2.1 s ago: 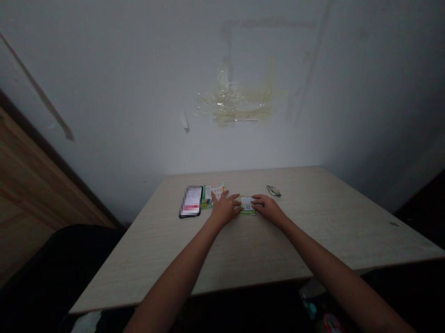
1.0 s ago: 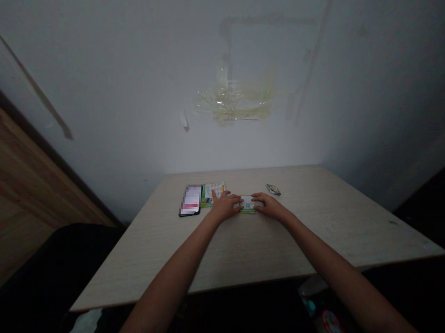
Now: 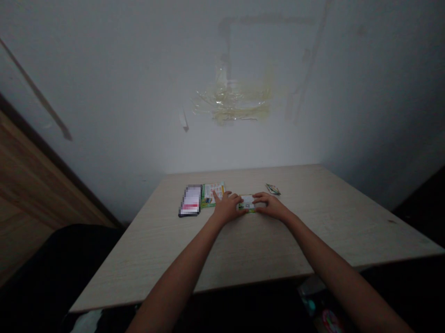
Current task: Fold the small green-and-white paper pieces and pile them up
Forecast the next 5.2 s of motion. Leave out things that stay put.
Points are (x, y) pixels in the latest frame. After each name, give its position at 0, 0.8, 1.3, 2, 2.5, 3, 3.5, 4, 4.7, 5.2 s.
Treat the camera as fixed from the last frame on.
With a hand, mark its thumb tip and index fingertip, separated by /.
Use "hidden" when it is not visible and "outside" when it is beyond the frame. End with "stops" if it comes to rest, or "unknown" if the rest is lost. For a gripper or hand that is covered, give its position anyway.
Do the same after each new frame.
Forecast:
right hand: (256, 209)/(252, 205) (255, 200)/(251, 198) (255, 199)/(251, 196) (255, 201)/(253, 199) (256, 205)/(253, 199) (256, 213)/(253, 200) (256, 211)/(253, 201) (258, 204)/(255, 204) (257, 199)/(253, 198) (256, 199)/(252, 195)

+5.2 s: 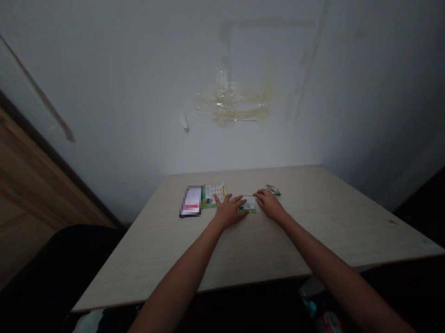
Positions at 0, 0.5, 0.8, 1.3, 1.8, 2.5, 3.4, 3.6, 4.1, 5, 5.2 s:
right hand: (257, 199)/(252, 196) (255, 201)/(254, 199) (255, 203)/(254, 199) (255, 210)/(254, 199) (257, 214)/(254, 199) (257, 207)/(256, 207) (256, 201)/(253, 197) (256, 202)/(252, 196) (255, 203)/(253, 198) (256, 207)/(254, 201) (256, 210)/(254, 201)

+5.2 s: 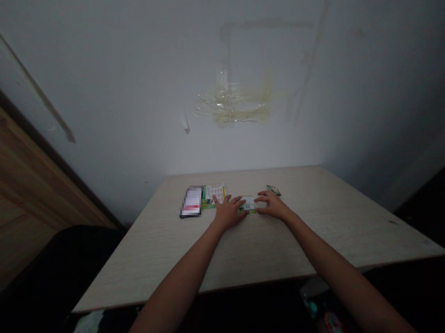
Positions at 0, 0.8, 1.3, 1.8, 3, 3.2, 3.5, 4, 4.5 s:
right hand: (257, 210)/(255, 202) (258, 210)/(255, 204) (258, 205)/(256, 205) (257, 200)/(255, 200) (256, 201)/(255, 199) (256, 202)/(255, 199) (256, 205)/(255, 199) (257, 213)/(255, 199) (258, 209)/(255, 205)

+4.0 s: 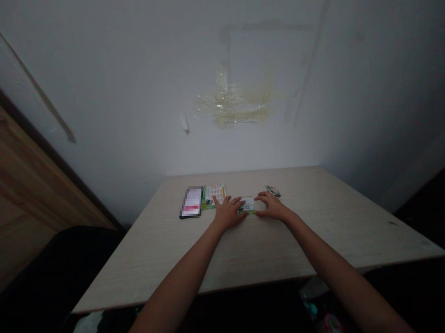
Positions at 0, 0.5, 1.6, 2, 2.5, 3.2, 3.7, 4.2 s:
right hand: (257, 214)/(255, 200) (258, 209)/(255, 205) (256, 202)/(253, 196) (255, 209)/(251, 202) (255, 211)/(249, 204) (254, 212)/(250, 206) (252, 210)/(248, 204) (251, 209)/(248, 204)

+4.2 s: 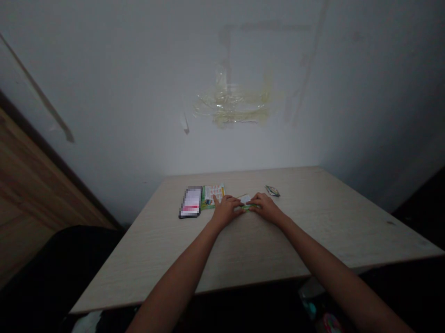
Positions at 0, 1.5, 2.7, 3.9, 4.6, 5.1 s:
left hand: (245, 211)/(245, 206) (244, 210)/(240, 195) (244, 216)/(244, 205) (242, 204)/(242, 205) (242, 205)/(242, 198) (242, 205)/(243, 205)
right hand: (250, 209)/(246, 204) (257, 203)/(249, 197) (255, 213)/(251, 207) (254, 205)/(254, 206) (253, 200)/(251, 196) (253, 202)/(250, 196)

